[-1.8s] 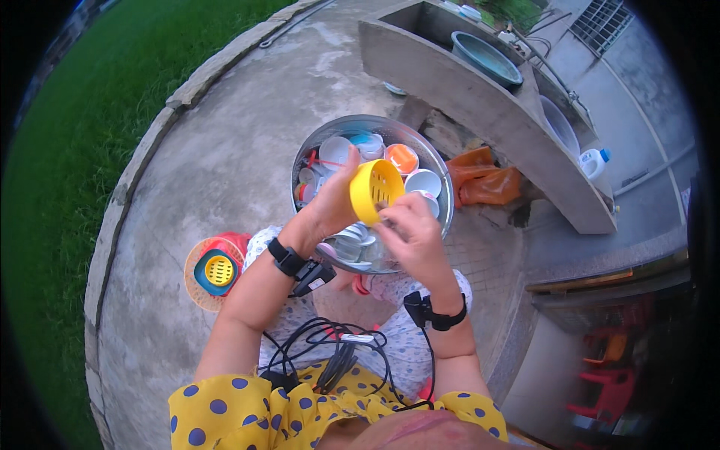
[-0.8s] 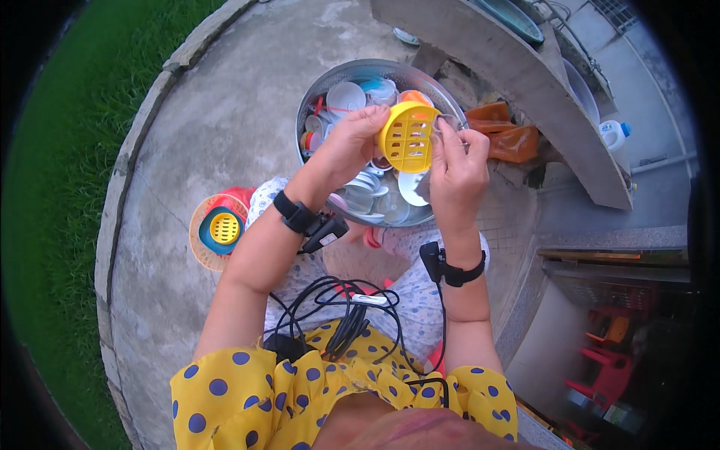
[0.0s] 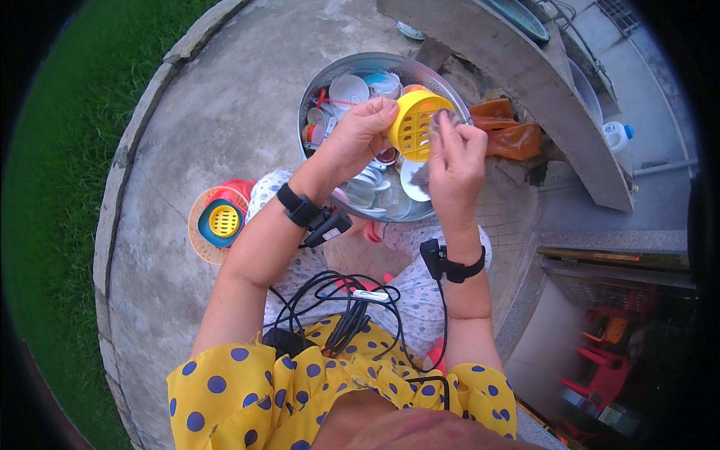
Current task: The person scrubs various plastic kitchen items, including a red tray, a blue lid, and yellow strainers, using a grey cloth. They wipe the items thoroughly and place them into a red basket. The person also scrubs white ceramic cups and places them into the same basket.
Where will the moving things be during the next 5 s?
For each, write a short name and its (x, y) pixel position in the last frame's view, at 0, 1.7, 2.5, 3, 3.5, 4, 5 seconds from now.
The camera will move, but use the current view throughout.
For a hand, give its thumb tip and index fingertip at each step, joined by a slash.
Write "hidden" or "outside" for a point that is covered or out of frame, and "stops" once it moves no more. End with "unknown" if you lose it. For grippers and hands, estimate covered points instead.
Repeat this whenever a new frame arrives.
yellow slotted round strainer: (420, 125) (412, 120) (309, 91) (200, 213) (182, 229) (198, 223) (200, 214)
grey cloth: (439, 124) (423, 163) (437, 184) (432, 182) (427, 181) (425, 181) (498, 155)
left hand: (391, 101)/(404, 110) (402, 116)/(406, 123) (301, 50)/(321, 48) (190, 205)/(192, 210) (173, 235)/(178, 235) (192, 235)/(198, 235) (440, 201)/(423, 185)
right hand: (434, 138)/(440, 116) (418, 151)/(421, 135) (454, 136)/(458, 130) (437, 133)/(440, 126) (430, 136)/(434, 128) (428, 140)/(431, 130) (516, 150)/(504, 133)

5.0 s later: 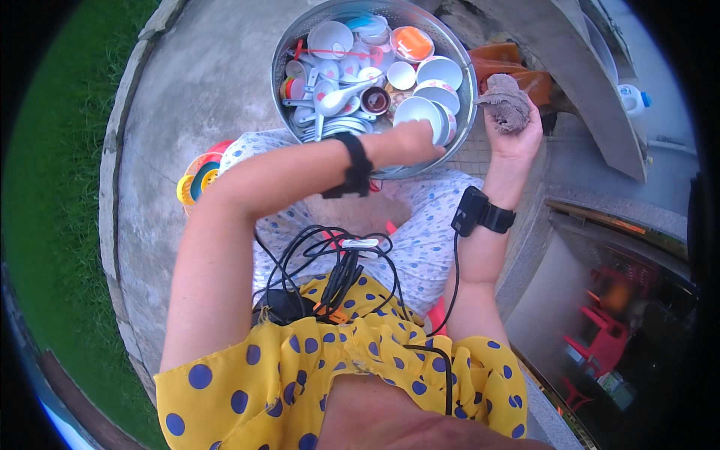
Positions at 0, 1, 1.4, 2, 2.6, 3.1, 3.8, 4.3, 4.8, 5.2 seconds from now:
grey cloth: (505, 103) (390, 68) (439, 108) (411, 90) (396, 97) (413, 103) (404, 114) (430, 110) (354, 106) (388, 92)
white Suzuki bowl: (419, 120) (355, 108) (388, 78) (369, 59) (371, 66) (377, 78) (374, 76) (387, 118) (387, 87) (367, 75)
left hand: (440, 151)/(421, 133) (381, 97)/(396, 99) (333, 51)/(373, 49) (314, 45)/(349, 37) (324, 48)/(354, 45) (349, 63)/(366, 61) (327, 53)/(361, 46) (379, 85)/(389, 94) (348, 66)/(374, 73) (326, 57)/(358, 49)
right hand: (526, 99)/(512, 80) (398, 96)/(400, 71) (448, 77)/(453, 65) (404, 95)/(413, 73) (391, 110)/(392, 95) (415, 91)/(421, 79) (404, 98)/(410, 78) (417, 94)/(420, 82) (358, 143)/(353, 120) (383, 116)/(384, 98)

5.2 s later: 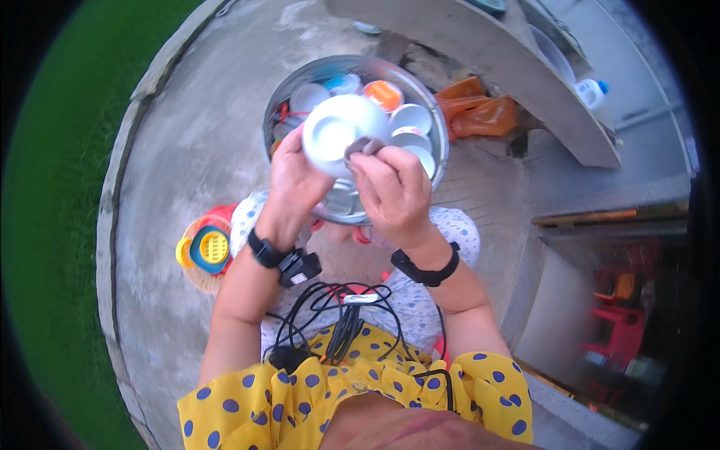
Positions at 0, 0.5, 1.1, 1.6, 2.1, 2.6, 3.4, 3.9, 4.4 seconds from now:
grey cloth: (364, 148) (410, 216) (358, 180) (369, 136) (361, 202) (375, 136) (372, 161) (353, 170) (375, 161)
white Suzuki bowl: (344, 135) (357, 182) (375, 151) (371, 154) (366, 147) (379, 163) (354, 145) (358, 147) (377, 159)
left hand: (307, 123)/(334, 112) (325, 128)/(348, 134) (332, 122)/(375, 125) (337, 125)/(372, 123) (334, 122)/(372, 123) (349, 128)/(395, 145) (319, 119)/(360, 118) (327, 120)/(361, 122) (333, 119)/(364, 121)
right hand: (362, 171)/(361, 154) (388, 177)/(375, 171) (352, 192)/(357, 175) (361, 174)/(358, 143) (374, 155)/(363, 155) (390, 112)/(375, 90) (382, 157)/(401, 143) (339, 192)/(344, 139) (416, 153)/(403, 121)

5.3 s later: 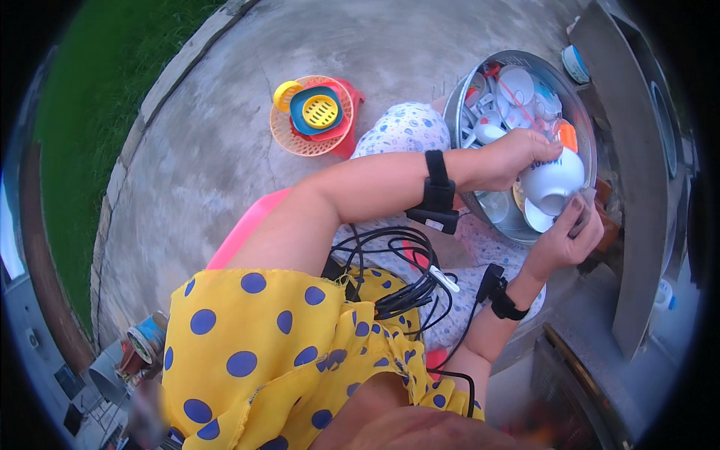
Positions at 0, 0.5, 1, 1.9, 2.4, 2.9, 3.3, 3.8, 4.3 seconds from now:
grey cloth: (583, 211) (550, 195) (545, 193) (524, 176) (525, 178) (537, 183) (602, 218) (592, 227) (601, 218)
white Suzuki bowl: (552, 180) (524, 80) (276, 84) (279, 102) (290, 105) stops
white bowl with pink flowers: (538, 216) (538, 216) (538, 216) (538, 216) (538, 216) (538, 216) (538, 216) (536, 204) (565, 202)
left hand: (560, 147)/(564, 161) (508, 41)/(521, 55) (265, 68)/(270, 69) (280, 111)/(276, 116) (278, 114)/(284, 115) (283, 109)/(281, 107) (532, 66)/(533, 61) (514, 217)/(519, 215) (556, 200)/(554, 193)
right hand: (572, 194)/(585, 193) (548, 186)/(559, 180) (545, 183)/(553, 179) (521, 173)/(531, 168) (524, 177)/(533, 174) (540, 185)/(545, 182) (628, 221)/(624, 210) (616, 236)/(614, 223) (606, 216)/(606, 210)

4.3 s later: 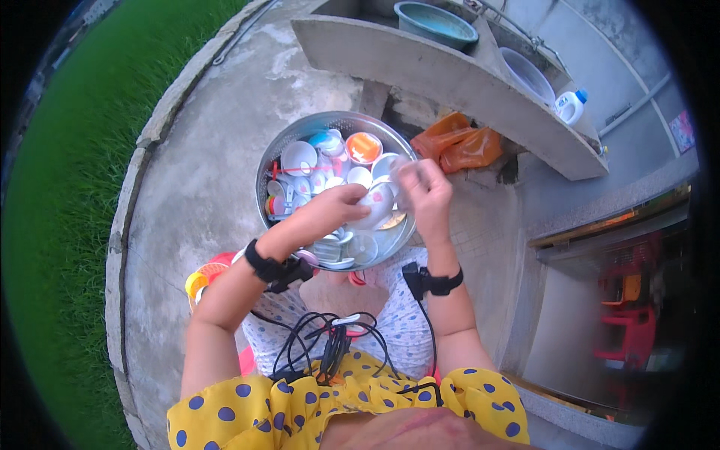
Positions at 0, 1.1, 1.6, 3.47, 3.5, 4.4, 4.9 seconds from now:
grey cloth: (403, 180) (425, 193) (372, 190) (363, 205) (365, 204) (349, 190) (362, 201)
white bowl with pink flowers: (372, 205) (366, 201) (365, 187) (337, 190) (338, 188) (341, 199) (347, 220)
left hand: (368, 210)/(368, 205) (322, 163)/(358, 162) (343, 184)/(368, 178) (310, 165)/(331, 163) (310, 164)/(331, 162) (326, 173)/(343, 174) (333, 173)/(359, 200)
right hand: (402, 175)/(403, 169) (407, 203)/(423, 189) (360, 209)/(370, 198) (358, 213)/(360, 200) (360, 211)/(362, 199) (345, 220)/(345, 203) (352, 205)/(356, 194)

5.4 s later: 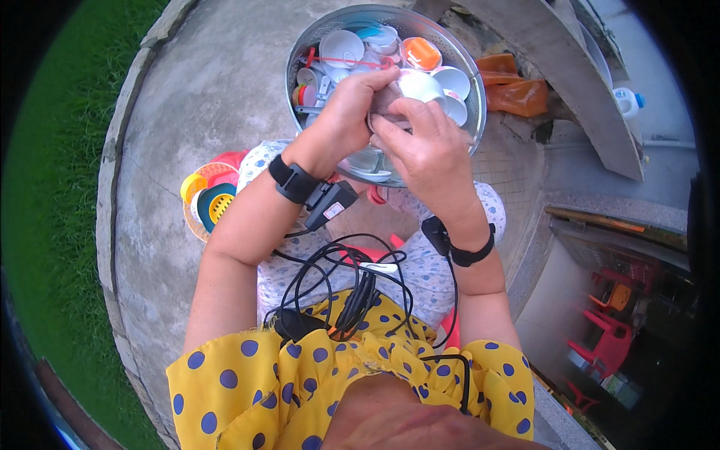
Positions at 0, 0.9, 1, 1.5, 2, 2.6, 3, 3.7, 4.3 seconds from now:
grey cloth: (389, 109) (452, 135) (449, 138) (418, 135) (428, 94) (395, 112) (421, 145) (451, 167) (482, 94)
white bowl with pink flowers: (414, 96) (400, 109) (401, 111) (397, 99) (402, 132) (395, 105) (405, 115) (433, 110) (430, 101)
left hand: (387, 62)/(409, 75) (375, 64)/(395, 65) (379, 63)/(400, 65) (384, 47)/(432, 78) (407, 72)/(434, 90) (392, 59)/(435, 81) (402, 66)/(444, 86) (403, 65)/(434, 78) (405, 71)/(421, 77)
right hand: (387, 142)/(384, 123) (445, 129)/(440, 100) (442, 128)/(437, 100) (389, 152)/(413, 123) (415, 115)/(435, 86) (377, 168)/(388, 92) (400, 170)/(402, 128) (448, 118)/(440, 95) (466, 87)/(481, 83)

